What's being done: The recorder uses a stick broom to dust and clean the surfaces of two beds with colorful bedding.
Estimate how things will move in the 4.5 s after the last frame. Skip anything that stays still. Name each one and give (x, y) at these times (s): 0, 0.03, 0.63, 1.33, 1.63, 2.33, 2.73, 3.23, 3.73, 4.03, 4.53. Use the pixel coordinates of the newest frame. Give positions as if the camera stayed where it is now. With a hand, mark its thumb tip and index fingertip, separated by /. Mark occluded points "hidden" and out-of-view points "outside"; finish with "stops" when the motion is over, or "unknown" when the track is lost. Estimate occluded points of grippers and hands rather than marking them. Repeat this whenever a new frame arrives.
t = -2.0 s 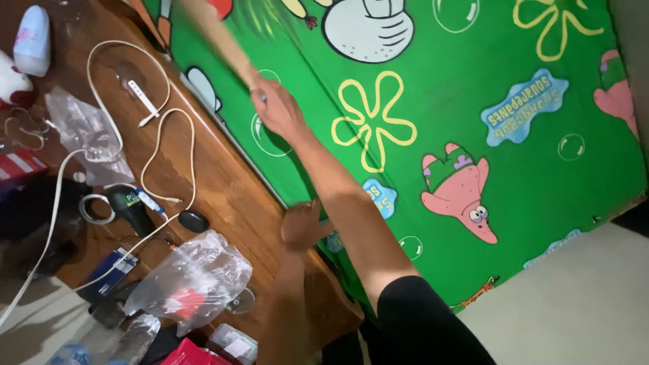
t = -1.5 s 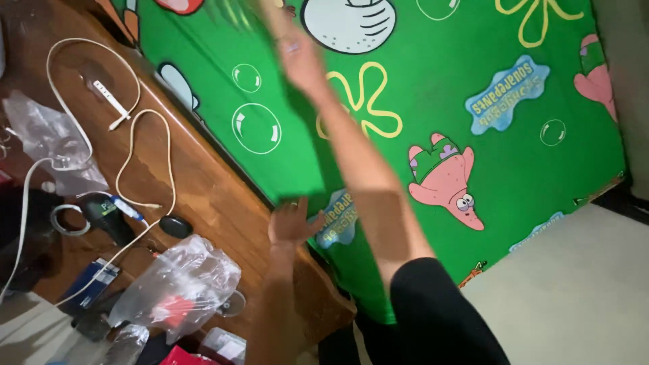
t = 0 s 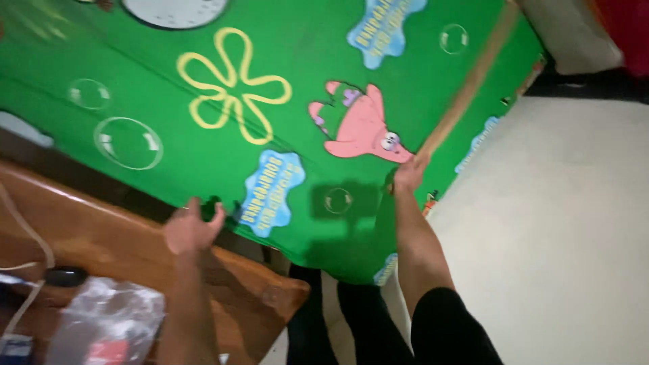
stick broom: (469, 89) (476, 107) (394, 121) (404, 123) (416, 137) (373, 141) (388, 127) outside outside outside outside
green SpongeBob bedsheet: (294, 112) (294, 112) (294, 112) (322, 154) (328, 152) (306, 150) outside stops
left hand: (219, 205)/(198, 201) (219, 205)/(197, 201) (376, 247)/(364, 220) (345, 244)/(345, 238) (357, 253)/(352, 235) (331, 284)/(327, 274) (341, 214)/(335, 209) (374, 59)/(348, 29) outside outside unknown
right hand: (413, 160)/(431, 157) (417, 166)/(436, 164) (401, 185)/(413, 169) (405, 163)/(419, 148) (414, 213)/(425, 201) (387, 234)/(394, 219) (417, 220)/(424, 206) (437, 56)/(446, 26) outside outside outside

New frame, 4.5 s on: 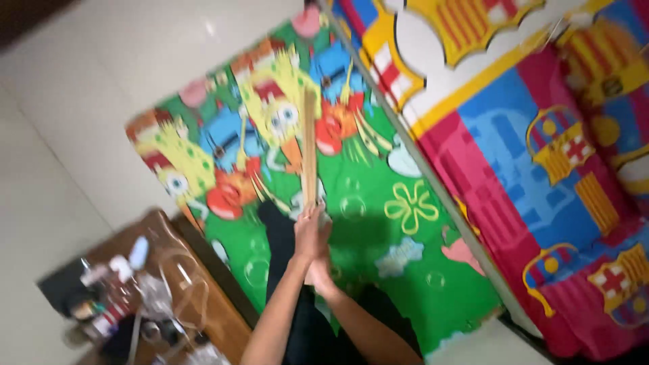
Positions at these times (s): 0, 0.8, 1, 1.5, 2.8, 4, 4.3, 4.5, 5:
stick broom: (309, 157) outside outside outside (259, 104) (246, 110) stops
green SpongeBob bedsheet: (324, 188) (324, 188) (324, 188) (324, 188) (324, 188) (324, 188) (274, 104) (273, 108) (266, 114)
left hand: (331, 220)/(323, 204) outside outside outside (239, 54)/(255, 65) (312, 40)/(309, 35) (320, 35)/(317, 30) (315, 33)/(311, 30) (327, 30)/(326, 30)
right hand: (315, 241)/(309, 232) outside outside outside (239, 100)/(236, 111) (192, 125)/(183, 124) (169, 127)/(168, 125) (166, 121)/(162, 115) (143, 131)/(142, 121)

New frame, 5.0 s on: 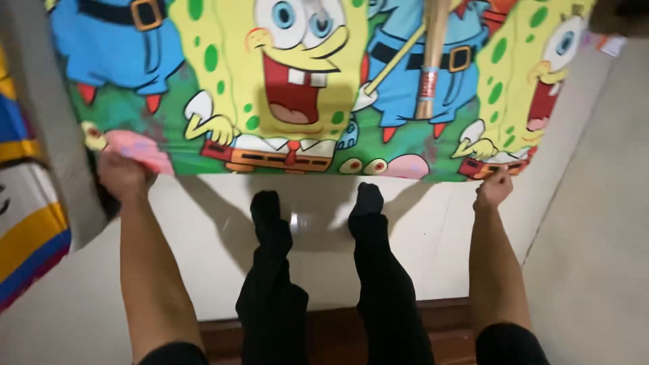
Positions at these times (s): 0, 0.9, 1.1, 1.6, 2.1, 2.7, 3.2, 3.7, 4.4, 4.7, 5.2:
stick broom: (434, 41) outside outside outside outside outside outside outside outside outside (175, 103)
green SpongeBob bedsheet: (314, 81) outside stops
left hand: (111, 149)/(118, 150) (296, 120)/(246, 73) (293, 120)/(244, 71) (296, 123)/(252, 82) (297, 134)/(259, 97) (279, 146)/(251, 119) (367, 79)/(348, 76) (347, 107)/(334, 120) (328, 20)/outside (290, 94)/(250, 87) (321, 173)/(294, 180)
right hand: (506, 165)/(493, 178) (373, 51)/(397, 26) (338, 14)/outside outside outside outside outside (465, 20)/(497, 10) (319, 61)/(327, 39) (298, 115)/(298, 98) (334, 198)/(335, 187)

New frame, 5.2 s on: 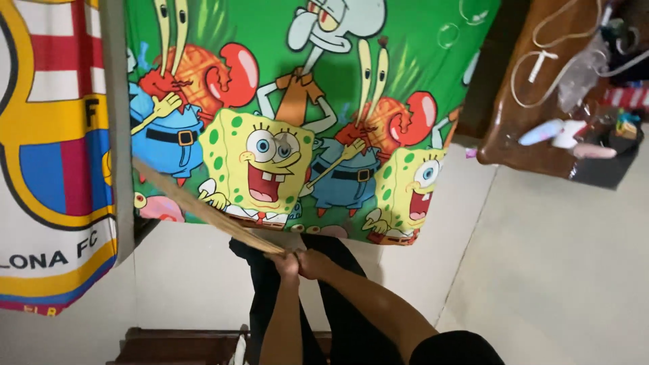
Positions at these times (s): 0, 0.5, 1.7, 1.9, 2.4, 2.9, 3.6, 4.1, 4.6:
stick broom: (203, 211) (223, 189) (380, 230) (390, 264) (380, 219) (416, 231) (422, 268) (392, 247) (407, 199)
left hand: (289, 241)/(270, 243) (314, 242)/(295, 231) (214, 297)/(220, 298) (239, 312)/(241, 314) (289, 282)/(289, 280) (323, 317)/(321, 319) (303, 311)/(299, 311) (319, 317)/(320, 318) (296, 310)/(298, 312)
right hand: (292, 265)/(295, 256) (315, 255)/(319, 247) (316, 281)/(315, 280) (334, 282)/(333, 278) (354, 300)/(355, 299) (383, 290)/(379, 290) (375, 307)/(365, 311) (360, 315)/(354, 317) (389, 254)/(388, 253)

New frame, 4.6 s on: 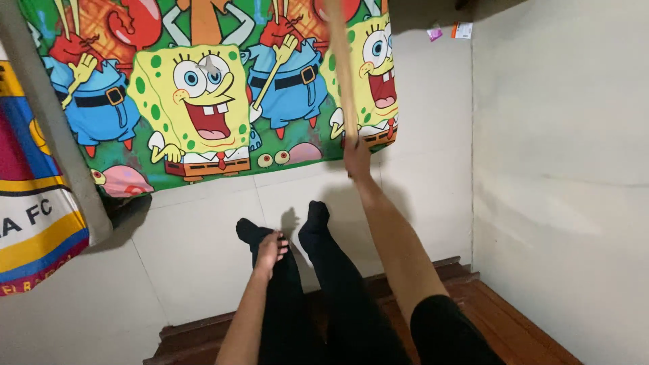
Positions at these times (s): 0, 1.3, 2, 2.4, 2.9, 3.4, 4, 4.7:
stick broom: (342, 66) outside outside (176, 10) outside outside outside outside
left hand: (278, 232)/(284, 237) (198, 151)/(207, 156) (204, 178)/(210, 176) (226, 118)/(233, 121) (40, 165)/(37, 168) outside outside (18, 215)/outside
right hand: (347, 136)/(350, 140) (269, 30)/(282, 39) (303, 77)/(311, 79) (251, 127)/(263, 120) (42, 180)/(39, 155) outside (21, 251)/(5, 231) (84, 227)/(64, 205)

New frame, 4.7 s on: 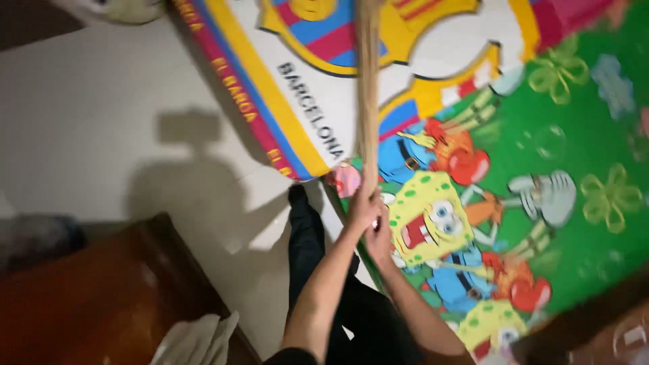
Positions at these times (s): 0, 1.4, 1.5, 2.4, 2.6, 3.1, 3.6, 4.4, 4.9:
stick broom: (368, 96) (275, 60) (244, 64) (217, 25) (270, 33) (416, 62) (461, 69) (601, 72) outside
left hand: (380, 189)/(365, 168) (320, 130)/(299, 110) (299, 124)/(275, 107) (254, 159)/(258, 162) (259, 144)/(257, 144) (333, 145)/(317, 115) (340, 154)/(328, 111) (343, 151)/(328, 113) (420, 61)/(407, 31)
right hand: (369, 222)/(381, 202) (324, 161)/(325, 144) (307, 157)/(311, 139) (280, 100)/(280, 83) (306, 114)/(311, 95) (390, 142)/(404, 134) (420, 135)/(437, 129) (552, 127)/(568, 123) (452, 112)/(459, 101)

